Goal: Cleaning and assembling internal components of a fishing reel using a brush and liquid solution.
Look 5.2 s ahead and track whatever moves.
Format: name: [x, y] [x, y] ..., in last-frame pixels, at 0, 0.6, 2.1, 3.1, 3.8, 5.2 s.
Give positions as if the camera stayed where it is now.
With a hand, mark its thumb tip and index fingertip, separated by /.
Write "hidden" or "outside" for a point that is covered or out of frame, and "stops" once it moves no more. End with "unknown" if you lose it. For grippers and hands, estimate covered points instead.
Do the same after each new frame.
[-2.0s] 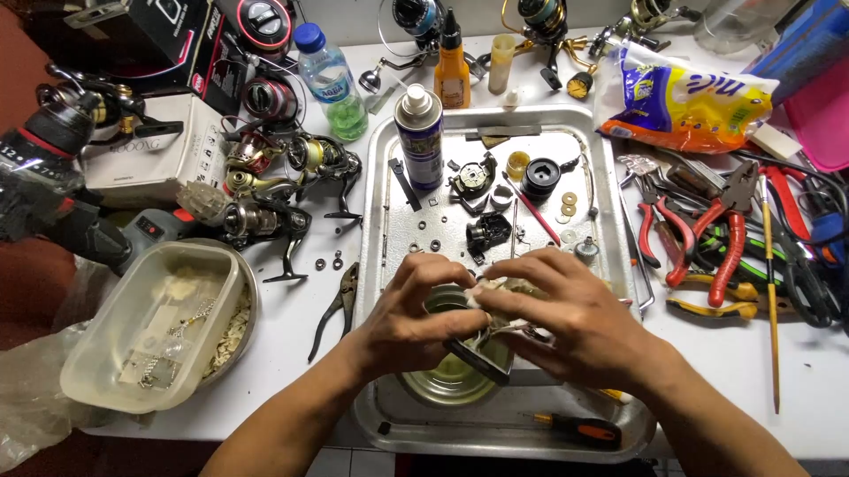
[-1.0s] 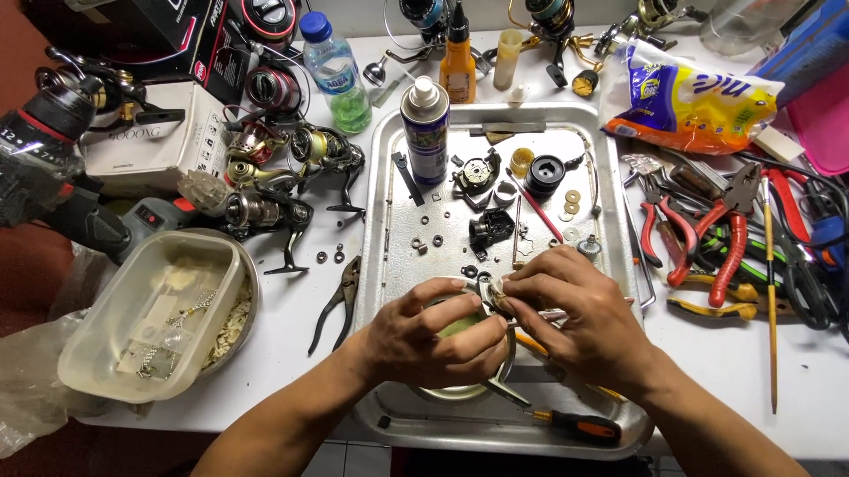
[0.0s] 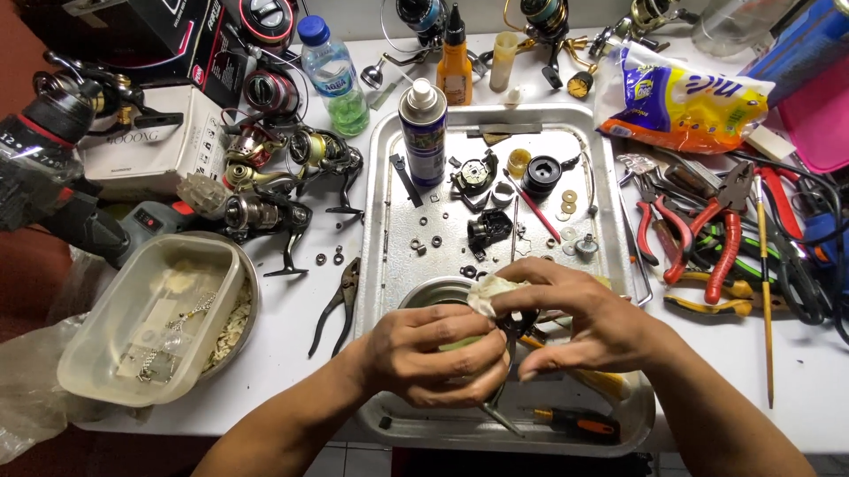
reel body frame with metal foot stem: [511, 331] [513, 332] [523, 337] [469, 274] [479, 301] [454, 270]
crumpled stained white tissue: [492, 293] [489, 302] [490, 316] [554, 258] [500, 272] [529, 278]
left hand: [498, 353]/[508, 365] [493, 361]/[506, 359] [499, 379]/[508, 373] [462, 288]/[444, 273] [477, 299]/[465, 285] [444, 256]/[451, 278]
right hand: [524, 380]/[487, 312] [529, 360]/[500, 307] [533, 345]/[490, 299] [573, 269]/[571, 253] [515, 302]/[508, 281] [548, 268]/[528, 246]

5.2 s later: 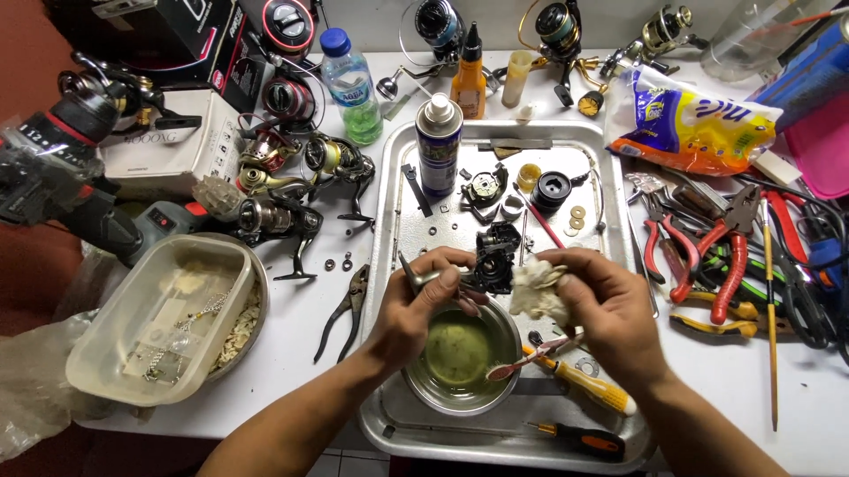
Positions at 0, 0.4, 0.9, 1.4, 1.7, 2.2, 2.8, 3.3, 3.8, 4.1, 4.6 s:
reel body frame with metal foot stem: [464, 278] [477, 288] [487, 289] [469, 275] [485, 289] [489, 289] [440, 303] [483, 350] [487, 357] [513, 329] [486, 342]
crumpled stained white tissue: [539, 289] [484, 306] [506, 315] [499, 304] [559, 283] [548, 319] [545, 275] [509, 327] [493, 365] [504, 328] [502, 346]
left hand: [455, 264]/[461, 286] [473, 293]/[487, 302] [483, 308]/[483, 311] [454, 278]/[463, 287] [484, 312]/[484, 310] [473, 301]/[464, 289] [411, 263]/[422, 281] [449, 314]/[473, 321] [484, 352]/[491, 346] [491, 397]/[476, 283] [507, 365]/[478, 337]
right hand: [558, 279]/[538, 257] [499, 303]/[486, 281] [509, 311]/[509, 294] [501, 325]/[501, 302] [574, 262]/[565, 246] [533, 302]/[528, 287] [595, 288]/[581, 257] [566, 326]/[540, 329] [489, 370]/[470, 340] [510, 336]/[491, 320] [485, 355]/[491, 324]

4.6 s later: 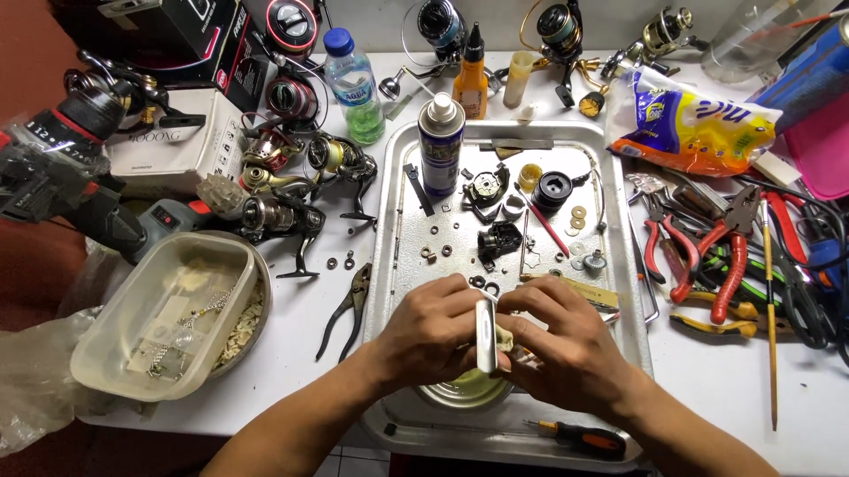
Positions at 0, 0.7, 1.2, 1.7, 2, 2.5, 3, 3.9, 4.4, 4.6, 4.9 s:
reel body frame with metal foot stem: [488, 338] [521, 311] [518, 316] [509, 308] [512, 314] [500, 286] [512, 306] [512, 311] [495, 278] [485, 254] [502, 267]
crumpled stained white tissue: [504, 342] [529, 293] [537, 288] [537, 281] [517, 295] [553, 267] [548, 273] [557, 265] [634, 217] [592, 248] [497, 290]
left hand: [510, 361]/[480, 333] [525, 395]/[513, 299] [523, 370]/[505, 305] [513, 362]/[497, 293] [511, 369]/[518, 321] [493, 336]/[513, 322] [504, 365]/[514, 349] [525, 369]/[508, 344] [489, 326]/[517, 295] [478, 313]/[509, 272] [487, 319]/[516, 274]
right hand: [487, 350]/[493, 321] [521, 317]/[509, 290] [543, 301]/[520, 293] [541, 291]/[515, 267] [522, 316]/[501, 299] [546, 273]/[542, 241] [533, 287]/[521, 255] [525, 276]/[540, 247] [630, 214]/[616, 217] [574, 249]/[587, 231] [513, 304]/[506, 273]

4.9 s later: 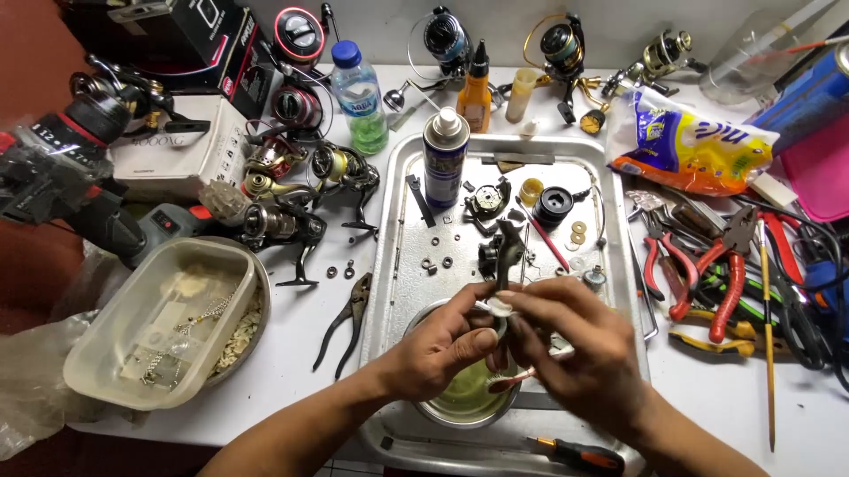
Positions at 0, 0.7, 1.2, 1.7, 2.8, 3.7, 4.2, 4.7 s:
reel body frame with metal foot stem: [504, 285] [485, 291] [489, 312] [469, 309] [535, 150] [542, 162] [551, 167] [551, 167]
crumpled stained white tissue: [499, 309] [520, 328] [547, 344] [528, 317] [566, 171] [574, 179] [582, 163] [689, 268]
left hand: [489, 338]/[517, 292] [511, 362]/[483, 278] [446, 285]/[429, 264] [428, 253]/[448, 263] [453, 282]/[421, 209] [454, 270]/[455, 245] [455, 269]/[455, 248] [462, 282]/[466, 268]
right hand: [514, 323]/[508, 292] [505, 328]/[491, 301] [524, 319]/[500, 316] [522, 299]/[500, 305] [549, 157]/[551, 148] [548, 167]/[546, 162] [558, 149]/[565, 138] [664, 259]/[678, 254]

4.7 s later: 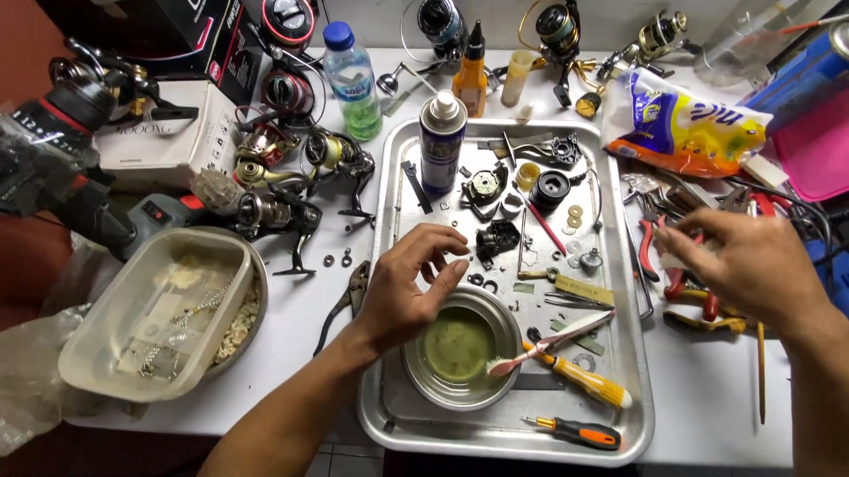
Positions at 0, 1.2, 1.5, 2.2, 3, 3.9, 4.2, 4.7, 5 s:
crumpled stained white tissue: [683, 249] [712, 278] stops
pink and white toothbrush: [548, 343] [583, 334] [700, 190] [642, 180] [648, 183] [653, 194] stops
black and silver reel gear housing: [497, 238] [497, 238] [497, 238] [497, 238] [497, 238] [489, 241] [485, 240] [501, 230] [480, 269]
left hand: [462, 267]/[465, 254] [463, 268]/[461, 263] [462, 266]/[462, 255] [458, 262]/[459, 255] [461, 259]/[453, 257] [439, 247]/[445, 245] [442, 247]/[446, 245] [459, 256]/[453, 246] [486, 293]/[473, 256]
right hand: [659, 241]/[672, 236] [583, 351]/[573, 325] [706, 207]/[705, 193] [653, 198]/[660, 179] [676, 181]/[680, 166] [491, 254]/[488, 225] [487, 251]/[485, 228] [497, 245]/[497, 216] [486, 291]/[480, 267]

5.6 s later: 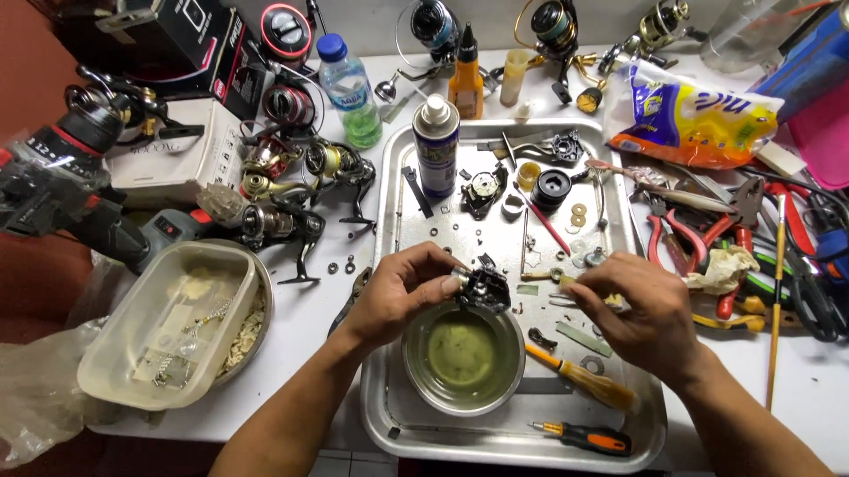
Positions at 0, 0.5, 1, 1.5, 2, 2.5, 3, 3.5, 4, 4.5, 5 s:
black and silver reel gear housing: [484, 288] [495, 298] [499, 323] [487, 324] [499, 325] [498, 322] [496, 320] [494, 318] [467, 321] [459, 336] [463, 336]
left hand: [457, 281]/[466, 269] [463, 295]/[475, 277] [473, 328]/[473, 307] [472, 303]/[455, 338] [478, 297]/[458, 358] [481, 315]/[470, 334] [473, 346]/[471, 313] [474, 351]/[470, 317] [449, 349]/[446, 313] [439, 357]/[441, 328] [447, 366]/[441, 336]
right hand: [564, 286]/[567, 292] [523, 323]/[524, 271] [503, 345]/[503, 302] [508, 327]/[502, 325] [519, 305]/[519, 371] [518, 319]/[520, 359] [513, 346]/[506, 303] [511, 346]/[504, 303] outside [603, 464]/[658, 459] [677, 325]/[697, 328]

